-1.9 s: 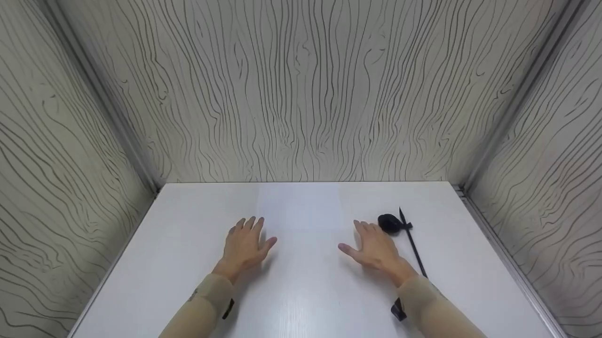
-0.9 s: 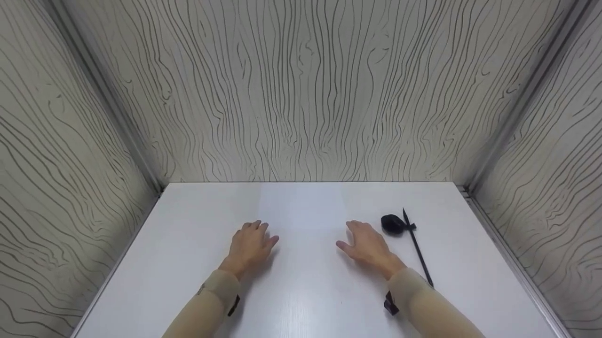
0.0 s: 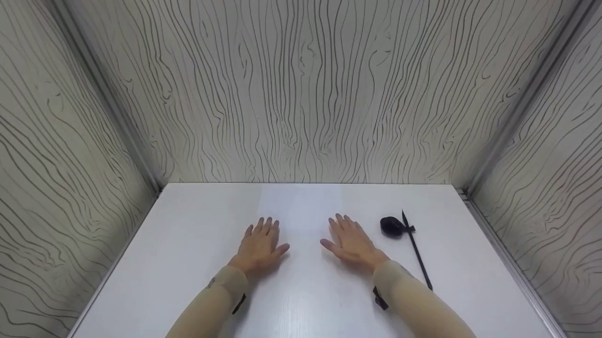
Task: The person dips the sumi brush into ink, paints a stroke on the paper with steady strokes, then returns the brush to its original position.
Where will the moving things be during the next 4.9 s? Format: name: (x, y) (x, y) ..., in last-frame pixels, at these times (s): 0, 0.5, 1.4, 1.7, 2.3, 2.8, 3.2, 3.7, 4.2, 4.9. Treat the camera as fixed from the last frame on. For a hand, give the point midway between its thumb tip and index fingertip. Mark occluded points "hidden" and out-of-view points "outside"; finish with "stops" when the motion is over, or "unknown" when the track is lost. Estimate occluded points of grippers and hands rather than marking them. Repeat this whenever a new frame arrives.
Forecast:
white sheet of paper: (301, 207) (301, 207) (301, 207) (302, 208) (302, 212) (303, 217) (304, 221) (305, 227) (306, 232) (309, 239)
left hand: (291, 241) (297, 242) (298, 245) (299, 247) (300, 252) (301, 259) unknown
right hand: (334, 238) (329, 243) (327, 244) (328, 247) (330, 253) (332, 258) (333, 263) (336, 271) (338, 278) (339, 289)

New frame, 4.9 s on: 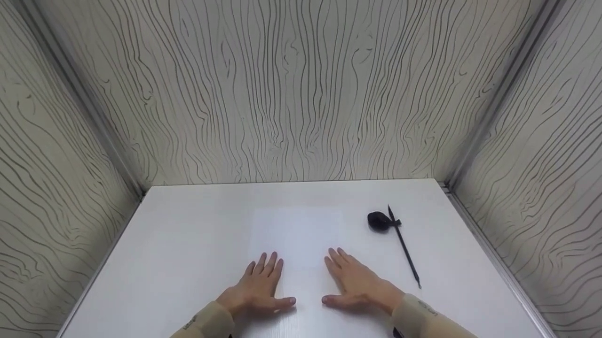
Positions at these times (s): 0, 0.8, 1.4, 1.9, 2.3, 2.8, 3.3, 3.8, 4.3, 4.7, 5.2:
black sumi brush: (404, 245) (404, 245) (404, 245) (404, 245) (404, 245) (403, 245) (402, 244) (398, 245) (396, 244) (393, 242) (391, 235)
right hand: (330, 285) (335, 290) (354, 273) (386, 261) (403, 254) (411, 256) (406, 253) (406, 257) (403, 256) (400, 254) (396, 245)

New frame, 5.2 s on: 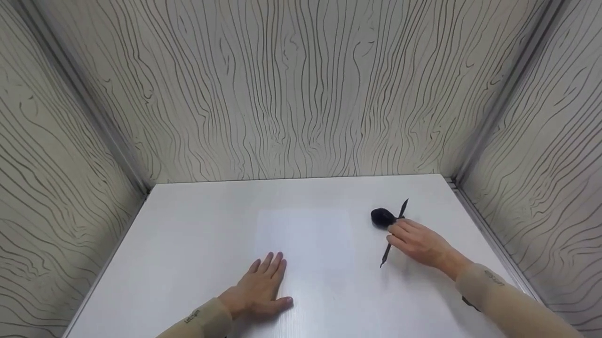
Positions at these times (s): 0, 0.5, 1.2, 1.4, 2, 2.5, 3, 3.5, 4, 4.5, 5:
black sumi brush: (394, 233) (395, 220) (394, 200) (396, 194) (416, 189) (416, 195) (413, 200) (404, 195) (398, 196) (395, 200) (415, 197)
right hand: (400, 242) (399, 229) (400, 207) (402, 202) (426, 193) (424, 201) (423, 206) (413, 199) (405, 201) (399, 210) (423, 202)

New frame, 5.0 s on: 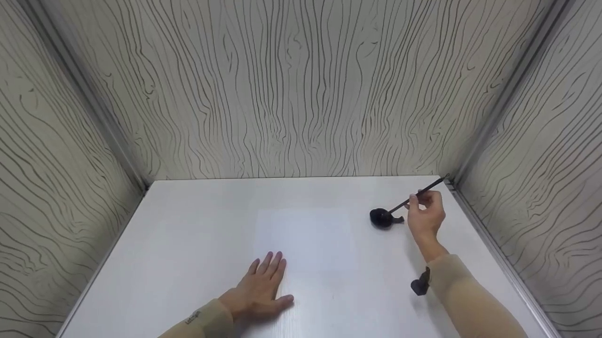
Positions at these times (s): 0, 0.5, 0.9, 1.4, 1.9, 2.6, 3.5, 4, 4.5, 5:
black sumi brush: (414, 197) (414, 202) (414, 202) (418, 200) (422, 198) (428, 192) (431, 191) (426, 196) stops
right hand: (422, 202) (423, 207) (424, 207) (430, 204) (434, 201) (439, 196) (442, 196) stops

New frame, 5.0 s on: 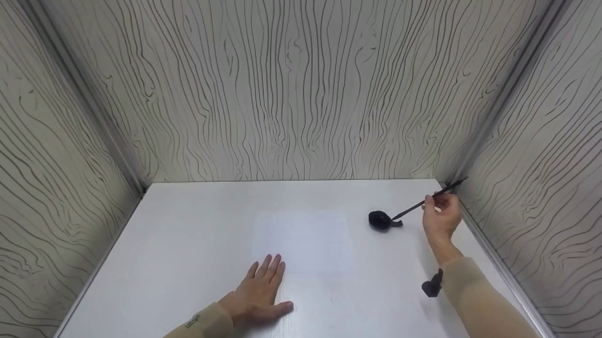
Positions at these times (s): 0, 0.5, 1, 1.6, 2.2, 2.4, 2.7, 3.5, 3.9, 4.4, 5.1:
black sumi brush: (427, 200) (426, 203) (438, 198) (418, 191) (395, 188) (388, 187) (376, 188) (346, 194) (331, 199) (319, 203) (307, 207)
right hand: (439, 203) (436, 206) (447, 202) (428, 195) (404, 191) (397, 191) (385, 191) (354, 198) (339, 202) (326, 207) (314, 210)

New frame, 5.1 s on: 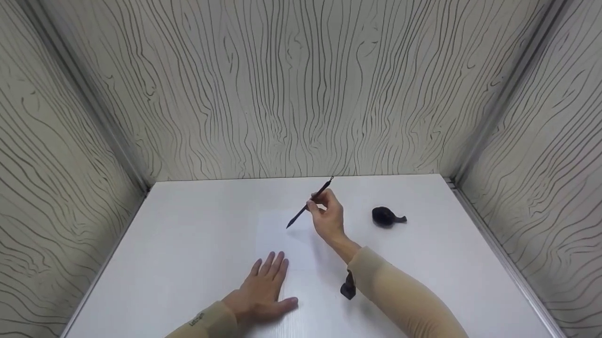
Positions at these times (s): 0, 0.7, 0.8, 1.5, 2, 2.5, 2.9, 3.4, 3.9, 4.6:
black sumi brush: (309, 204) (304, 207) (304, 208) (305, 212) (309, 211) (314, 211) (318, 209) (325, 208) (333, 208) (344, 208)
right hand: (316, 207) (311, 211) (311, 211) (313, 215) (316, 215) (320, 214) (325, 214) (332, 213) (340, 213) (351, 212)

